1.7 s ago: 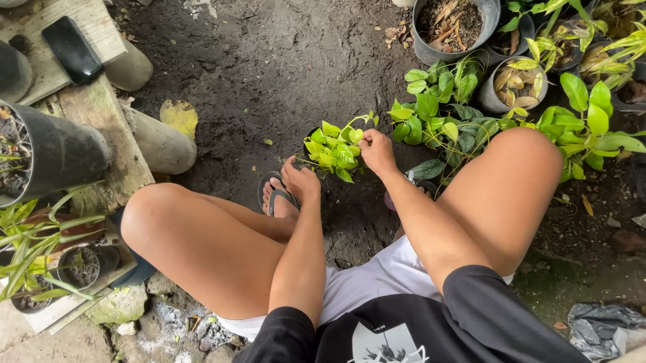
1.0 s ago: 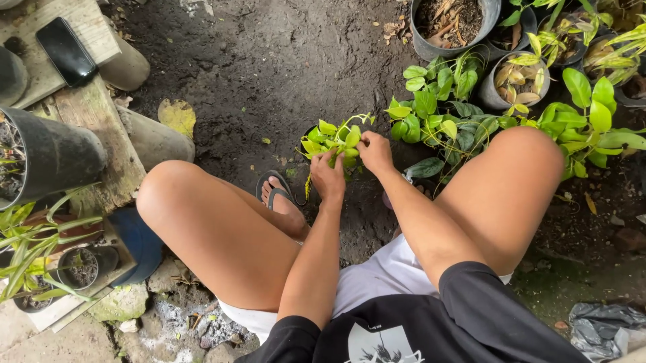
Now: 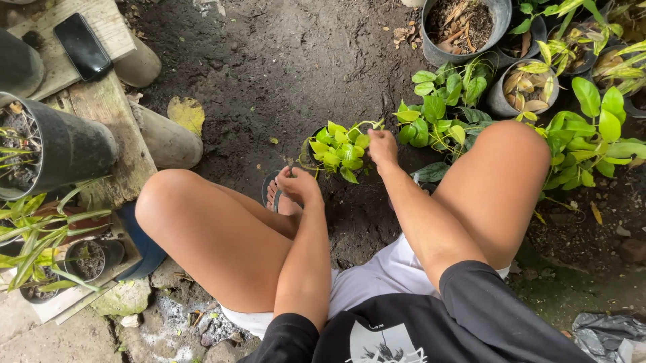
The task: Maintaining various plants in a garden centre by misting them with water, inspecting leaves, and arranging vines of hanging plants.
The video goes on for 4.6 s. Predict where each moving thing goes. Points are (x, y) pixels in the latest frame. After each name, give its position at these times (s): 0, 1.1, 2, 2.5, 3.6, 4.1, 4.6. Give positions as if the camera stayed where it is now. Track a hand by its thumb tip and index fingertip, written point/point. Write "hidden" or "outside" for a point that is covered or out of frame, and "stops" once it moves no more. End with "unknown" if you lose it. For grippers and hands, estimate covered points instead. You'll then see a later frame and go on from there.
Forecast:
lime-green pothos in a black pot with yellow hanger: (339, 149) (342, 149) (345, 141) (345, 141) (360, 146) (361, 145) (362, 153)
left hand: (291, 170)/(287, 168) (310, 162)/(307, 147) (335, 165)/(337, 177) (328, 159)/(329, 160) (353, 107)/(363, 102) (345, 108)/(362, 109) (351, 111)/(359, 97)
right hand: (370, 130)/(373, 135) (352, 202)/(353, 193) (321, 199)/(328, 173) (326, 194)/(328, 196) (370, 115)/(359, 98) (370, 93)/(365, 93) (352, 100)/(355, 93)

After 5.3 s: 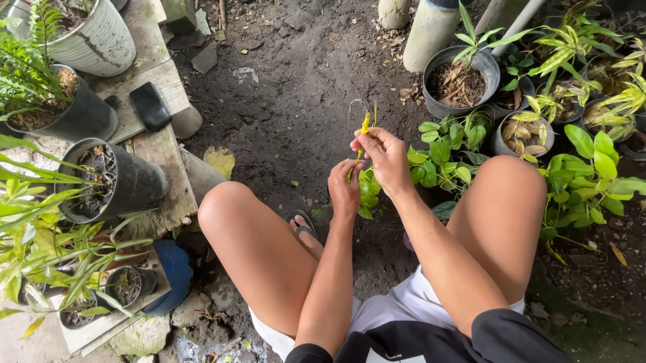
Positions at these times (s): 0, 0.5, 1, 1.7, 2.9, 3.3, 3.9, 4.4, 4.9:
lime-green pothos in a black pot with yellow hanger: (365, 189) (358, 189) (363, 186) (394, 122) outside outside hidden hidden hidden
left hand: (358, 163)/(363, 161) (350, 180)/(349, 180) (351, 171)/(354, 175) (404, 49)/(399, 75) outside unknown
right hand: (362, 138)/(355, 137) (363, 142)/(356, 139) (369, 142)/(362, 141) (425, 65)/(419, 58) outside unknown

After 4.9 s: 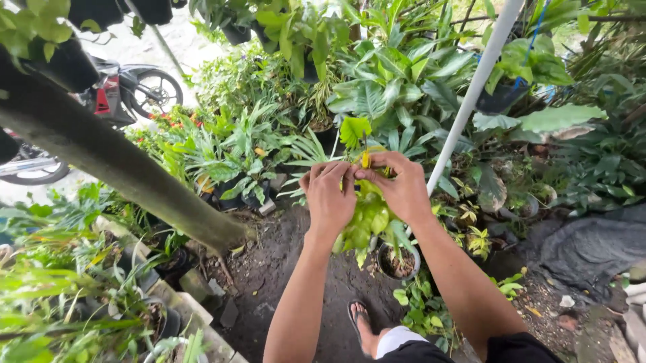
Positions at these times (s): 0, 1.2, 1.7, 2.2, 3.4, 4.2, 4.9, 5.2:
lime-green pothos in a black pot with yellow hanger: (364, 217) outside (354, 16) (343, 78) (351, 104) hidden hidden hidden
right hand: (359, 173)/(365, 165) outside outside outside (351, 220)/(345, 206) outside outside outside

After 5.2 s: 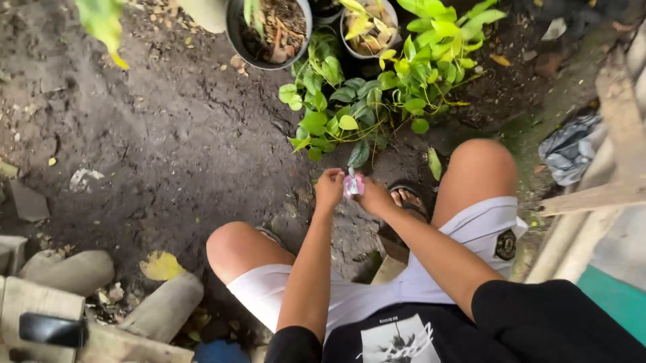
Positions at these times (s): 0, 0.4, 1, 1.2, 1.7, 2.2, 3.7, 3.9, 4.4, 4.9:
pink spray bottle with white nozzle: (352, 186) (354, 189) (366, 185) (368, 190) (367, 199) (368, 193) (370, 228) (356, 229) (355, 225) (356, 223)
small potted green trailing vine: (320, 131) (320, 131) (320, 131) (320, 131) (325, 142) (326, 162) (333, 173) stops
left hand: (340, 175)/(340, 174) (338, 167)/(339, 166) (339, 169)/(339, 167) (335, 165)/(334, 163) (320, 155)/(317, 157) (335, 177)/(329, 179) (303, 184)/(300, 177) (316, 192)/(310, 179) (320, 188)/(318, 186) (319, 178)/(323, 177)
right hand: (353, 197)/(363, 185) (356, 197)/(363, 183) (366, 190)/(374, 173) (367, 190)/(375, 183) (372, 206)/(381, 195) (374, 201)/(382, 191) (366, 230)/(360, 204) (352, 229)/(346, 212) (352, 225)/(347, 206) (354, 222)/(349, 206)

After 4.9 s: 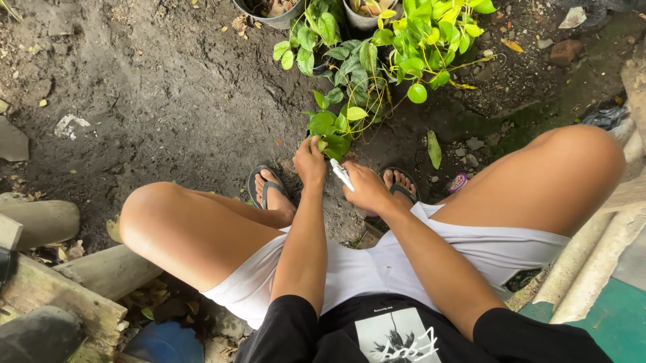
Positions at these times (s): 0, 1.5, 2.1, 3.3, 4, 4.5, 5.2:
left hand: (313, 139)/(317, 140) (324, 123)/(318, 138) (321, 121)/(327, 121) (313, 113)/(301, 109) (319, 122)/(318, 124) (286, 124)/(282, 117) (307, 163)/(303, 163)

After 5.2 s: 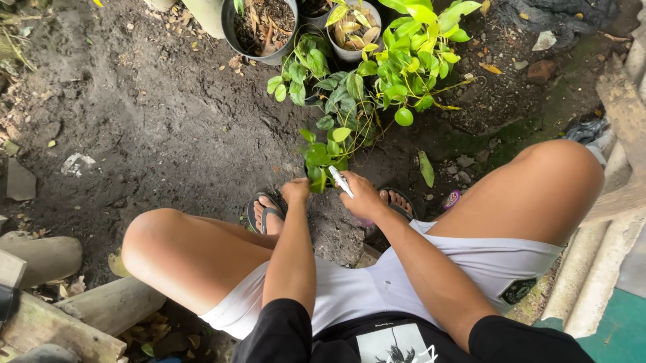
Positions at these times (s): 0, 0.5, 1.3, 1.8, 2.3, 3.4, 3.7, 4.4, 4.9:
pink spray bottle with white nozzle: (352, 198) (355, 211) (358, 208) (364, 201) (365, 204) (368, 210) (367, 211) (374, 211) (374, 211)
left hand: (308, 180)/(305, 180) (313, 163)/(303, 160) (317, 172)/(312, 171) (308, 147)/(307, 136) (322, 164)/(315, 157) (321, 151)/(315, 146) (320, 148)/(318, 146) (331, 137)/(331, 136) (328, 162)/(326, 150)
right hand: (346, 193)/(338, 178) (346, 205)/(339, 196) (347, 200)/(344, 195) (353, 188)/(350, 179) (355, 195)/(351, 188) (356, 197)/(353, 192) (353, 198)/(349, 193) (362, 199)/(361, 197) (359, 202)/(354, 198)

